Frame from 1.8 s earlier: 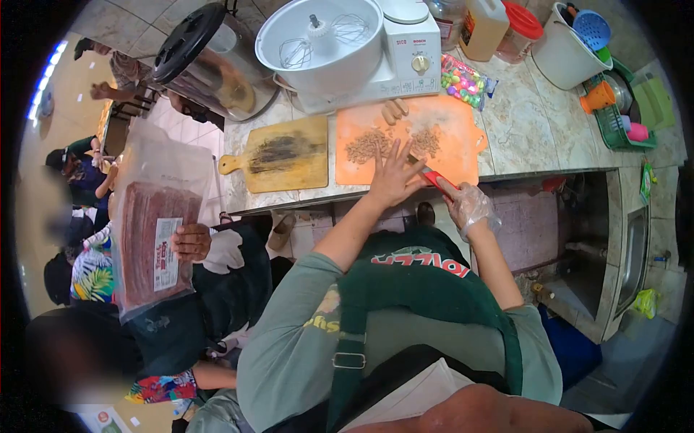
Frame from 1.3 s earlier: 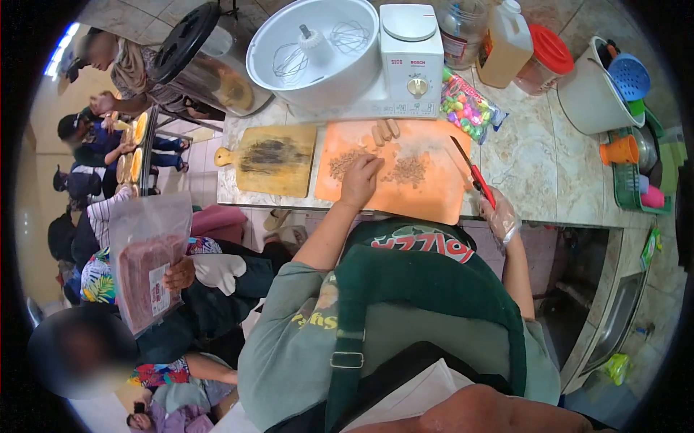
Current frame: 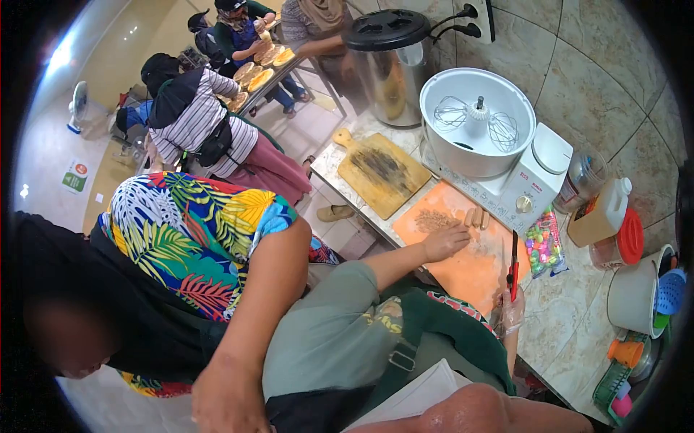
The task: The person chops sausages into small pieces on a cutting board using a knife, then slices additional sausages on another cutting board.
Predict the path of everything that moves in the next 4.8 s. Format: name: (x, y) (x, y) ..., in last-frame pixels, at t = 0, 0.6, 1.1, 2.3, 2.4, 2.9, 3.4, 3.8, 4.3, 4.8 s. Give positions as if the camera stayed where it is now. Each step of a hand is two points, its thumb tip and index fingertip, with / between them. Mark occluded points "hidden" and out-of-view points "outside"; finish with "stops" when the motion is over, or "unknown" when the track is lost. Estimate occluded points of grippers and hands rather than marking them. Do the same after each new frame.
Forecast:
red-handled knife: (514, 266) (507, 263) (501, 259) (502, 254) (500, 253) (501, 251) (486, 242) (446, 245) (472, 250) (483, 247)
short sausage piece: (470, 218) (470, 218) (470, 218) (465, 207) (462, 199) (401, 174) (315, 215) hidden hidden hidden
left hand: (461, 249)/(467, 244) (433, 199)/(433, 195) (449, 216)/(451, 207) (466, 209)/(466, 195) (466, 202)/(465, 190) (411, 181)/(409, 167) (312, 213)/(309, 208) (319, 276)/(316, 278) (352, 287)/(348, 287) (325, 288)/(326, 288)
right hand: (506, 287)/(506, 284) (502, 284)/(501, 280) (499, 280)/(497, 275) (498, 275)/(498, 273) (498, 275)/(498, 273) (499, 274)/(498, 273) (493, 265)/(493, 263) (461, 260)/(462, 259) (481, 271)/(482, 268) (484, 273)/(486, 270)

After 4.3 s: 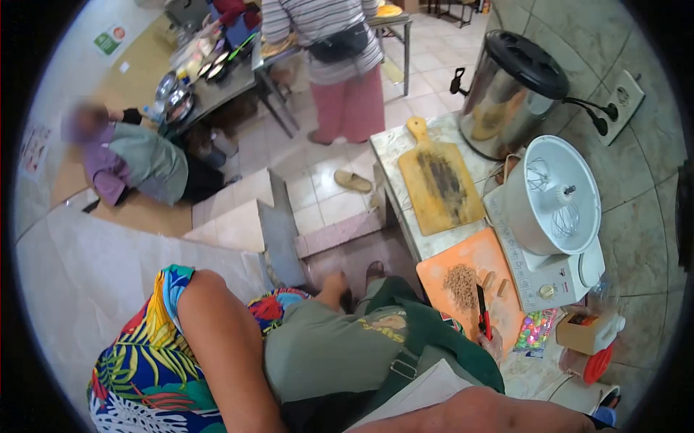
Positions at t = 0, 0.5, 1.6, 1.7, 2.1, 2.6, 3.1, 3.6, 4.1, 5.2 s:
red-handled knife: (483, 312) (490, 312) (471, 298) (461, 291) (420, 277) (332, 276) (343, 227) (409, 272) (428, 272) (443, 209)
left hand: (345, 280)/(341, 277) (318, 267)/(318, 267) (314, 337)/(315, 337) (315, 338)/(316, 338) (315, 354)/(315, 352) (306, 279)/(303, 276) (317, 206)/(317, 200) (419, 195)/(426, 184) (447, 177)/(445, 176) (451, 177)/(443, 182)
right hand: (481, 334)/(482, 331) (479, 335)/(481, 332) (468, 325)/(469, 318) (458, 317)/(460, 312) (422, 304)/(424, 300) (346, 294)/(342, 283) (344, 253)/(349, 246) (390, 294)/(413, 279) (407, 288)/(432, 277) (427, 222)/(449, 209)

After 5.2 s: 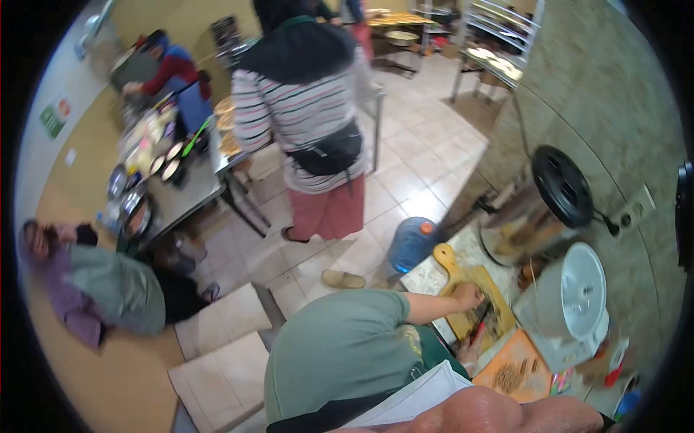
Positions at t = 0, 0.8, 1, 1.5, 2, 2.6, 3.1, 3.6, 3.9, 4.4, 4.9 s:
red-handled knife: (478, 326) (478, 314) (477, 314) (478, 312) (465, 326) (473, 318) (474, 314) (468, 322) (465, 332) (471, 318) (476, 306)
left hand: (483, 296)/(476, 302) (473, 301)/(471, 302) (474, 302)/(471, 302) (475, 303)/(471, 301) (471, 305)/(468, 303) (472, 304)/(469, 302) (473, 303)/(469, 301) (472, 303)/(470, 301) (474, 302)/(471, 301) (477, 299)/(473, 299) (477, 297)/(474, 296)
right hand: (466, 341)/(484, 325) (466, 332)/(483, 318) (465, 332)/(484, 318) (468, 330)/(484, 315) (452, 349)/(468, 334) (459, 337)/(477, 323) (463, 334)/(478, 319) (454, 344)/(471, 328) (452, 354)/(466, 337) (460, 337)/(473, 321) (466, 330)/(480, 308)

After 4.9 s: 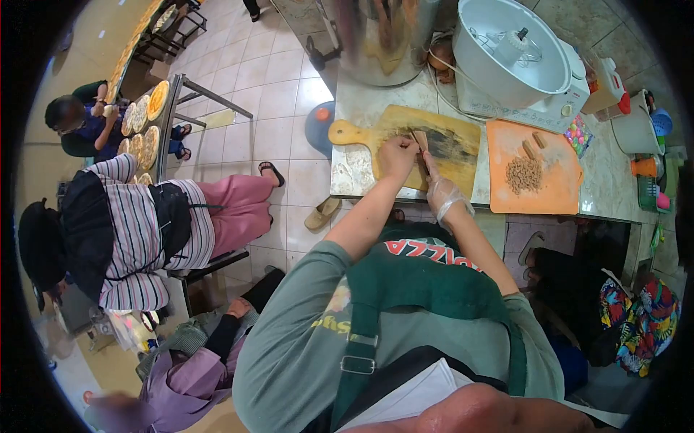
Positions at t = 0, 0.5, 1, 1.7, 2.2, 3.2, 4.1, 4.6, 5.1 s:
red-handled knife: (422, 155) (425, 171) (421, 180) (435, 181) (421, 164) (411, 156) (408, 153) (419, 167) (409, 159)
short sausage piece: (419, 141) (418, 144) (413, 149) (404, 147) stops
left hand: (415, 146)/(411, 146) (417, 144)/(411, 151) (411, 145)/(403, 145) (403, 141)/(398, 141) (402, 146)/(399, 147) stops
right hand: (435, 185)/(428, 153) (438, 199)/(430, 169) (441, 212)/(429, 175) (445, 210)/(442, 184) (432, 190)/(430, 162) (422, 185)/(418, 156) (423, 191)/(414, 158) (430, 198)/(425, 166) (428, 193)/(416, 160)

